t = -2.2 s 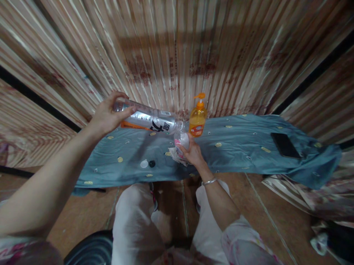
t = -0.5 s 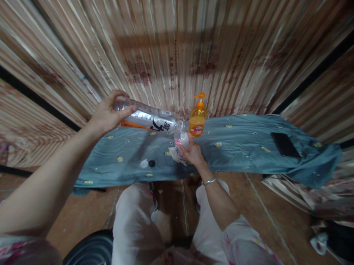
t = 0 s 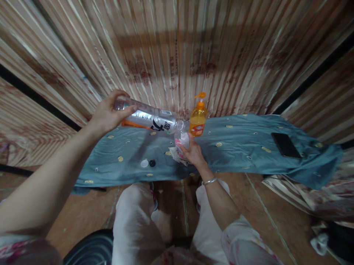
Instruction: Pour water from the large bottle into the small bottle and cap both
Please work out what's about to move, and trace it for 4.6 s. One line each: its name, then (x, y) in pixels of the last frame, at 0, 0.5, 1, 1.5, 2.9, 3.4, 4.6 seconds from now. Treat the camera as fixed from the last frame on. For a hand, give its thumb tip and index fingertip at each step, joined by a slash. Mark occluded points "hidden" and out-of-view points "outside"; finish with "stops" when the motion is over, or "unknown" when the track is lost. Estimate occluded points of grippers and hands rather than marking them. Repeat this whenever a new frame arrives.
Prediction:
left hand: (139, 107)/(129, 98) (139, 107)/(129, 98) (141, 106)/(130, 97) (141, 106)/(130, 96) (142, 104)/(132, 95) (142, 103)/(132, 94) (144, 102)/(133, 92)

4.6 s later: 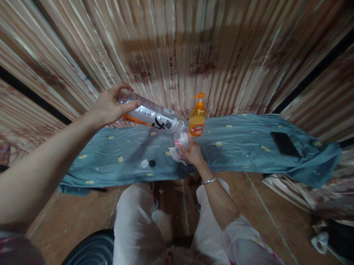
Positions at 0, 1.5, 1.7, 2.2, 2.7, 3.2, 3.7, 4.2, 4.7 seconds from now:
large clear bottle with silver and orange label: (150, 113) (151, 112) (151, 112) (152, 111) (152, 110) (152, 109) (153, 108) (154, 106) (155, 104)
left hand: (143, 102)/(133, 93) (146, 103)/(134, 89) (147, 102)/(134, 89) (148, 100)/(135, 88) (148, 100)/(135, 86) (149, 99)/(136, 87) (148, 97)/(138, 83) (150, 95)/(145, 76) (151, 92)/(145, 77)

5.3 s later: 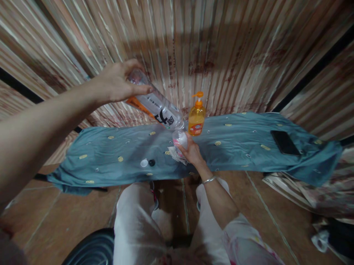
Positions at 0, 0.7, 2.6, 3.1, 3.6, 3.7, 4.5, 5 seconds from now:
large clear bottle with silver and orange label: (155, 102) (158, 100) (150, 109) (145, 117) (153, 133) (155, 135) (153, 134) (155, 132)
left hand: (152, 90)/(142, 75) (155, 86)/(146, 70) (143, 93)/(133, 82) (132, 104)/(126, 100) (132, 126)/(136, 128) (133, 132)/(140, 134) (137, 143)/(147, 141) (141, 143)/(149, 140)
right hand: (177, 145)/(184, 133) (177, 144)/(184, 132) (177, 144)/(183, 133) (177, 145)/(183, 133) (177, 144)/(184, 132) (177, 144)/(184, 132) (177, 145)/(188, 132) (180, 144)/(192, 130)

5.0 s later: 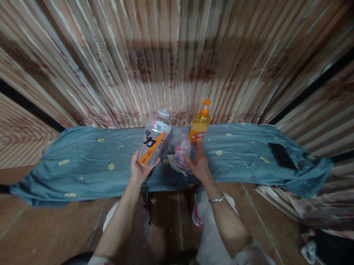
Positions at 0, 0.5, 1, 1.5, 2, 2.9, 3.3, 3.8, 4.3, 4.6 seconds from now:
small clear bottle with pink label: (183, 151) (183, 151) (183, 151) (183, 151) (183, 151) (187, 143) (184, 142) (177, 143) (171, 152) (174, 155)
crumpled white tissue: (176, 165) (176, 165) (176, 165) (176, 165) (176, 165) (176, 165) (176, 165) (176, 165) (183, 155) (192, 137)
left hand: (139, 150)/(148, 147) (138, 149)/(148, 146) (141, 148)/(140, 145) (150, 154)/(146, 148) (151, 157)/(145, 149) (191, 160)/(175, 140) (189, 154)/(179, 140) (183, 157)/(172, 142) (176, 165)/(166, 149) (180, 168)/(170, 151)
right hand: (183, 154)/(196, 139) (153, 167)/(169, 143) (146, 154)/(157, 144) (149, 155)/(159, 141) (149, 160)/(163, 142) (197, 147)/(201, 139) (183, 147)/(188, 136) (186, 152)/(188, 144) (186, 161)/(181, 159) (191, 142)/(189, 140)

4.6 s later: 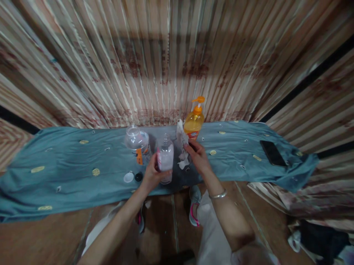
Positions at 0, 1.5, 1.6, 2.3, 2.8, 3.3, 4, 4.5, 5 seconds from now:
small clear bottle with pink label: (165, 158) (175, 158) (175, 157) (170, 151) (169, 152) (166, 157) (173, 158) (162, 157) (127, 161)
crumpled white tissue: (182, 144) (182, 148) (181, 145) (176, 166) (178, 142) (158, 139) (184, 144) (184, 169) (178, 168)
left hand: (172, 171)/(161, 152) (171, 169)/(166, 151) (171, 170)/(167, 151) (172, 166)/(163, 147) (172, 166)/(162, 147) (172, 167)/(164, 149) (170, 170)/(166, 152) (165, 174)/(152, 152) (137, 179)/(115, 157)
right hand: (183, 144)/(182, 141) (170, 144)/(172, 148) (171, 141)/(171, 145) (180, 146)/(173, 146) (177, 158)/(177, 146) (170, 153)/(163, 146) (185, 141)/(184, 146) (178, 157)/(180, 154) (161, 170)/(163, 158)

